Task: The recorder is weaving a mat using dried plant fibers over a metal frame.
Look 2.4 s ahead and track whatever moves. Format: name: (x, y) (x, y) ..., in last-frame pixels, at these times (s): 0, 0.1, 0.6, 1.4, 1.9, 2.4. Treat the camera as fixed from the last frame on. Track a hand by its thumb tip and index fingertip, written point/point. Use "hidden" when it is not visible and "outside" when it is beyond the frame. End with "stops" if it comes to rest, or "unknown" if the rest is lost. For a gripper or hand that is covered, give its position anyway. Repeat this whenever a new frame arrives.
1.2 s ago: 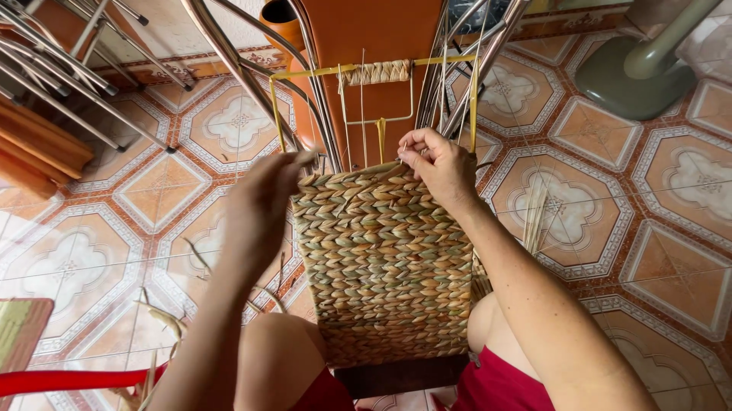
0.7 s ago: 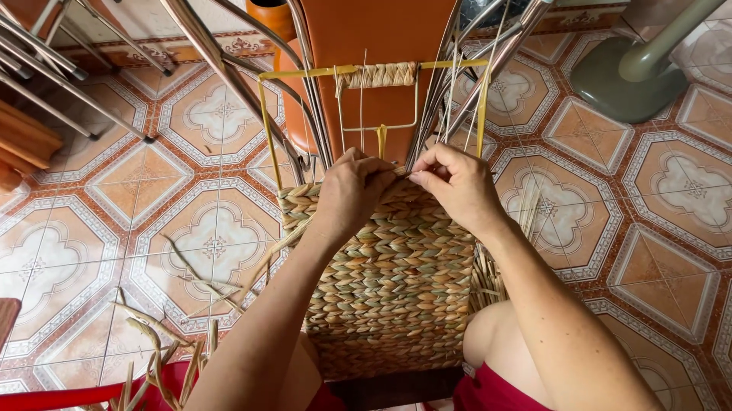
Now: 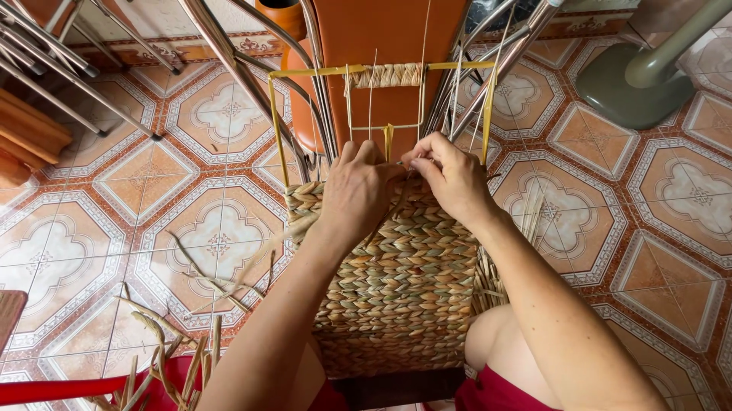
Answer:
long dried plant fiber strand: (280, 237) (283, 250) (327, 202) (390, 133) (339, 242) (334, 249)
left hand: (403, 185)/(395, 167) (406, 202)/(395, 167) (381, 175)/(370, 179) (387, 150)/(376, 132) (348, 179)/(354, 188) (166, 193)/(169, 193)
right hand: (413, 162)/(415, 158) (409, 154)/(412, 151) (417, 150)/(414, 150) (397, 162)/(391, 162) (391, 169)/(394, 152) (396, 165)/(395, 149)

